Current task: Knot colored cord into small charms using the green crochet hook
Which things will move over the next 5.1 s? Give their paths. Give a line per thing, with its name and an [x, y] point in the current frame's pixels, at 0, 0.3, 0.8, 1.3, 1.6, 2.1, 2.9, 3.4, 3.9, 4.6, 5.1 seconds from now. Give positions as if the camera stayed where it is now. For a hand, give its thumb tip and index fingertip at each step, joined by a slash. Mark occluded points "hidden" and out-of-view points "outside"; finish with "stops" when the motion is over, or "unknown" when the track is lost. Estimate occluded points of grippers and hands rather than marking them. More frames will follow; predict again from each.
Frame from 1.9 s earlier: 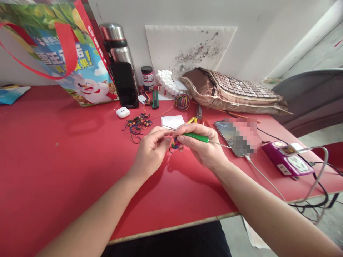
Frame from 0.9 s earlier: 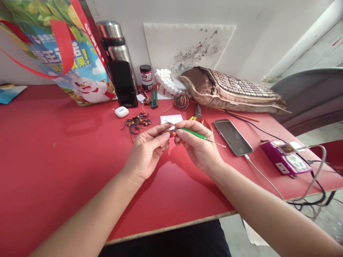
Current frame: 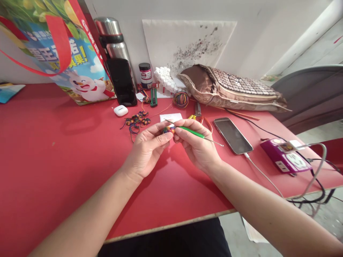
green crochet hook: [192, 132] [189, 136] [192, 136] [198, 135] [201, 134] [196, 141] [203, 129] [202, 128] [197, 139] [205, 138] [202, 130]
multicolored cord charm: [170, 131] [168, 131] [169, 134] [172, 133] [171, 134] [171, 133] [172, 138] [175, 139] [170, 137] stops
left hand: [176, 134]/[173, 123] [172, 132]/[170, 122] [177, 136]/[174, 125] [176, 135]/[170, 123] [176, 135]/[171, 122] [179, 136]/[172, 122] [180, 145]/[181, 128] [181, 144]/[183, 128] [178, 142]/[176, 126] [179, 141]/[178, 123] [179, 143]/[178, 123]
right hand: [174, 130]/[177, 125] [171, 135]/[173, 128] [173, 132]/[172, 127] [179, 127]/[176, 125] [186, 123]/[175, 126] [179, 132]/[172, 129] [196, 110]/[188, 134] [196, 110]/[187, 133] [173, 141]/[171, 137] [186, 126]/[180, 131] [188, 121]/[190, 129]

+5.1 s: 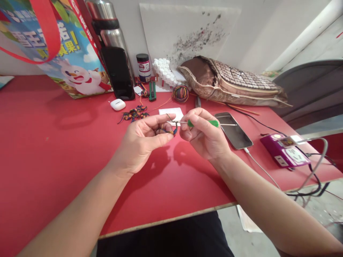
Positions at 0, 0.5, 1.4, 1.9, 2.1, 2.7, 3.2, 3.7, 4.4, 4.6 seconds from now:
green crochet hook: [203, 124] [206, 126] [206, 127] [204, 128] [203, 129] [197, 138] [197, 143] [196, 144] [184, 147] [181, 147]
multicolored cord charm: [172, 131] [175, 135] [169, 130] [168, 129] [167, 130] [166, 129] [166, 129] [165, 129] [164, 127] [164, 126]
left hand: [179, 137]/[178, 116] [179, 137]/[179, 121] [175, 133]/[173, 117] [174, 133]/[170, 117] [174, 132]/[169, 117] [170, 131]/[165, 117] [169, 131]/[165, 115] [168, 131]/[162, 114] [166, 129]/[161, 126] [167, 127]/[163, 118]
right hand: [189, 113]/[190, 122] [205, 98]/[191, 130] [206, 106]/[186, 129] [200, 109]/[186, 129] [199, 109]/[185, 132] [188, 123]/[177, 136] [184, 129]/[179, 142] [179, 132]/[176, 143] [168, 140]/[160, 134] [165, 139]/[161, 133]

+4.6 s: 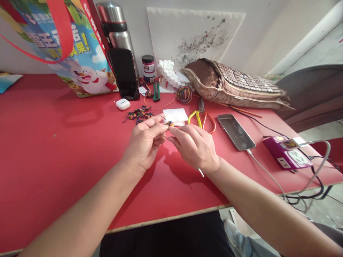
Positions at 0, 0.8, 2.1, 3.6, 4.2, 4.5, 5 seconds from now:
green crochet hook: [185, 146] [208, 131] [199, 125] stops
multicolored cord charm: [170, 125] [170, 133] [170, 122] [169, 124] [173, 124] stops
left hand: [172, 126]/[169, 118] [170, 136]/[180, 114] [178, 126]/[172, 109] [182, 125]/[175, 110] [182, 127]/[178, 111] [180, 124]/[177, 109] [182, 126]/[176, 106]
right hand: [170, 138]/[167, 131] [184, 130]/[185, 136] [189, 117]/[184, 122] [188, 117]/[180, 123] [187, 115]/[181, 124] [186, 113]/[181, 123] [194, 115]/[182, 119]

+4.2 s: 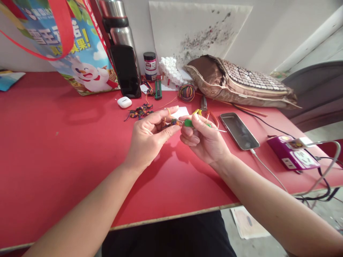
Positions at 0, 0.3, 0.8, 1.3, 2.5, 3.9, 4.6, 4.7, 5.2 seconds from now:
multicolored cord charm: [175, 123] [173, 120] [174, 120] [171, 120] [172, 124] [179, 132] [177, 123] [177, 123] [173, 124]
left hand: [184, 125]/[181, 109] [183, 122]/[179, 107] [185, 124]/[178, 104] [177, 121]/[172, 99] [180, 125]/[178, 105] [186, 132]/[189, 111] [182, 121]/[178, 107] [183, 123]/[179, 107] [184, 129]/[180, 108]
right hand: [190, 113]/[184, 122] [189, 112]/[183, 122] [197, 113]/[184, 117] [193, 114]/[179, 116] [192, 120]/[179, 118] [200, 115]/[187, 122] [192, 112]/[182, 118] [192, 112]/[182, 118] [189, 113]/[180, 116]

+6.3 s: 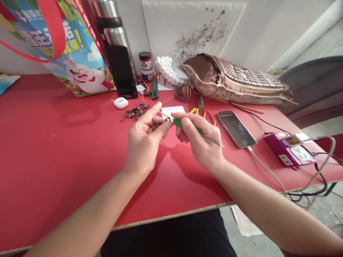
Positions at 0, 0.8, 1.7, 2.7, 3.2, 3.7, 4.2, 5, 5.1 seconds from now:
green crochet hook: [187, 127] [198, 127] [203, 124] [198, 136] [185, 148] [188, 145] [200, 131] [201, 123] [197, 123]
multicolored cord charm: [168, 121] [175, 137] [176, 138] [169, 129] [168, 126] [166, 128] [167, 130] [174, 125] [172, 123]
left hand: [176, 121]/[164, 104] [186, 141]/[187, 121] [176, 142]/[185, 124] [170, 128]/[171, 119] [168, 126]/[172, 116] [167, 128]/[172, 112] [168, 130]/[178, 121] [178, 127]/[177, 108] [176, 125]/[175, 108]
right hand: [182, 117]/[171, 119] [198, 96]/[185, 130] [200, 94]/[192, 129] [187, 127]/[175, 135] [165, 142]/[162, 133] [172, 137]/[169, 137] [183, 122]/[185, 134] [196, 105]/[186, 120] [194, 101]/[183, 118]

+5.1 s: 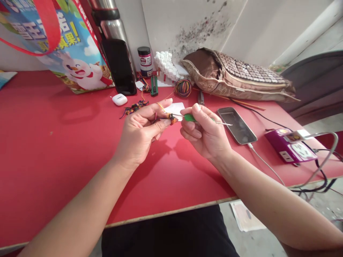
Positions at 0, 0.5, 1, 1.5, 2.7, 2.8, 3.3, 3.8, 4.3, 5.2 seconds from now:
green crochet hook: [197, 119] [196, 121] [196, 119] [194, 118] [198, 121] [201, 121] [209, 121] [207, 121] [193, 117] [189, 120]
multicolored cord charm: [171, 119] [168, 123] [167, 116] [170, 117] [166, 120] [165, 120] [166, 129] [168, 132] [173, 116] [171, 120]
left hand: [175, 121]/[174, 103] [173, 122]/[175, 105] [175, 118]/[175, 103] [173, 115]/[169, 103] [175, 119]/[169, 100] [176, 119]/[168, 103] [176, 129]/[174, 112] [177, 132]/[179, 115] [178, 114]/[171, 106] [173, 116]/[166, 101]
right hand: [193, 95]/[183, 113] [188, 104]/[180, 117] [190, 97]/[180, 112] [189, 105]/[180, 113] [191, 112]/[180, 112] [193, 111]/[183, 114] [198, 111]/[189, 120] [202, 110]/[190, 119] [190, 103]/[178, 107] [184, 109]/[174, 111]

